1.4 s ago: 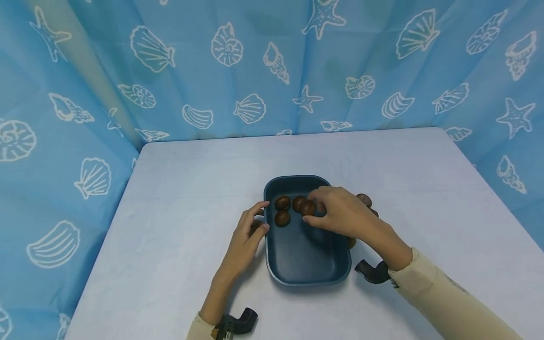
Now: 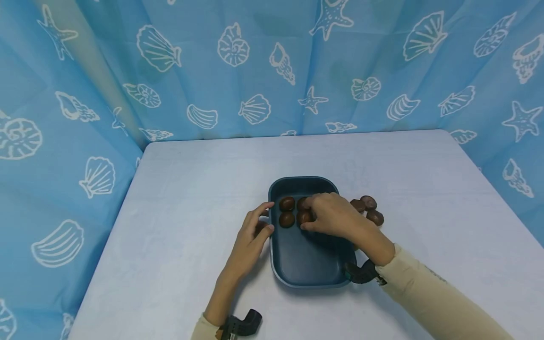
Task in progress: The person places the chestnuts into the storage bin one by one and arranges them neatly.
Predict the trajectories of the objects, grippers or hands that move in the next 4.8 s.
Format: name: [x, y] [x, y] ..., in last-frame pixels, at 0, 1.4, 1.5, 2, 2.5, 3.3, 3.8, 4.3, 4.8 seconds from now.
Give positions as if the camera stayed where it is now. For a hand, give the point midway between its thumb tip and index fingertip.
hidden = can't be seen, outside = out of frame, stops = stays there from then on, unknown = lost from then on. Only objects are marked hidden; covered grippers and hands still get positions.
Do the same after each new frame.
brown chestnut: [357, 244] [357, 244] [357, 244] [357, 241] [358, 241] [368, 234] [354, 230] [340, 228] [326, 227]
right hand: [308, 221] [359, 229] [358, 235] [359, 242] [357, 242] [368, 238] [353, 231] [341, 230] [328, 228]

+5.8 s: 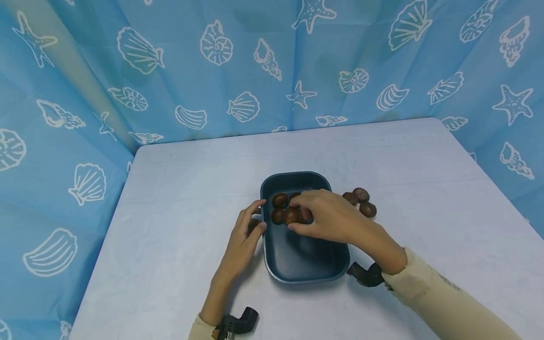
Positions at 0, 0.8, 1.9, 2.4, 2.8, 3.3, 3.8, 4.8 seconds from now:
brown chestnut: [292, 217] [280, 211] [282, 229] stops
right hand: [294, 216] [282, 209] [284, 227] [279, 225] [290, 212] [332, 204] [360, 207] [373, 212]

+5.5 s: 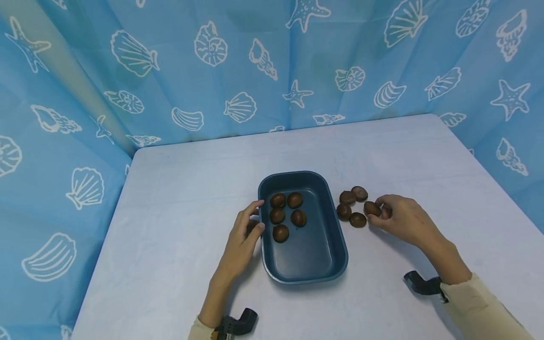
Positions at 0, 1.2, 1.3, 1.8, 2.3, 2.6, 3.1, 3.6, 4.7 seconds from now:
brown chestnut: [372, 209] [343, 215] [338, 217] [320, 221] [305, 227] [300, 230] stops
right hand: [374, 214] [345, 219] [340, 219] [322, 222] [309, 229] [306, 231] [303, 230] [322, 219] [362, 214]

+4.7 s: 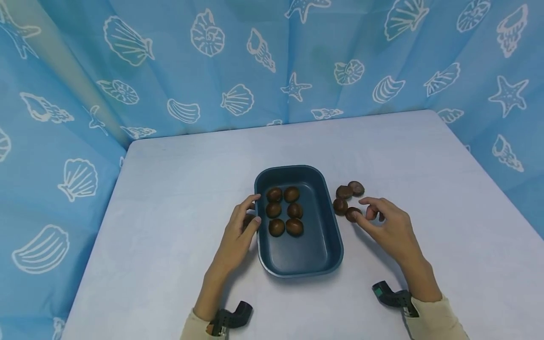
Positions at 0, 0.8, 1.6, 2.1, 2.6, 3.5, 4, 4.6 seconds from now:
brown chestnut: [354, 214] [355, 214] [357, 215] [357, 213] [359, 210] [356, 211] [349, 216] [343, 217]
right hand: [359, 209] [356, 215] [358, 215] [358, 214] [360, 212] [356, 214] [351, 218] [345, 220]

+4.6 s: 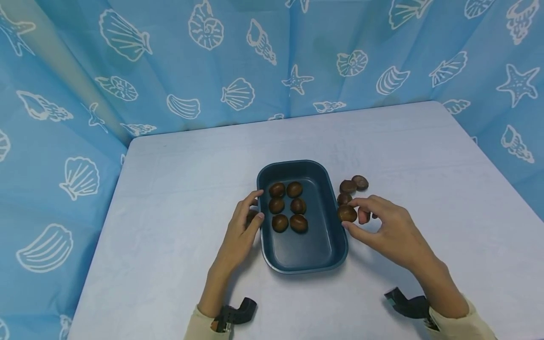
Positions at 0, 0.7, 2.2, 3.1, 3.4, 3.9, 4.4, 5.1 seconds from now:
brown chestnut: [347, 213] [331, 220] [300, 237] [285, 242] [284, 239] stops
right hand: [349, 216] [334, 221] [303, 239] [288, 240] [287, 237] [277, 232] [313, 204] [350, 190]

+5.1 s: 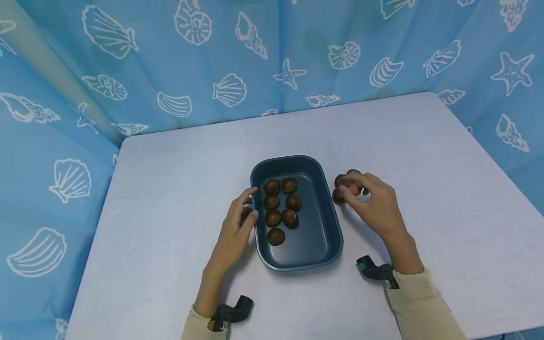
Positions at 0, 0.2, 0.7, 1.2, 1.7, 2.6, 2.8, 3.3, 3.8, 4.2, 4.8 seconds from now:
brown chestnut: [338, 195] [338, 195] [339, 195] [338, 194] [340, 193] [341, 189] [338, 190] [325, 198] [310, 208] [299, 218] [293, 229]
right hand: [344, 185] [345, 190] [347, 195] [342, 196] [343, 194] [344, 192] [341, 192] [329, 199] [312, 212] [302, 222] [296, 230]

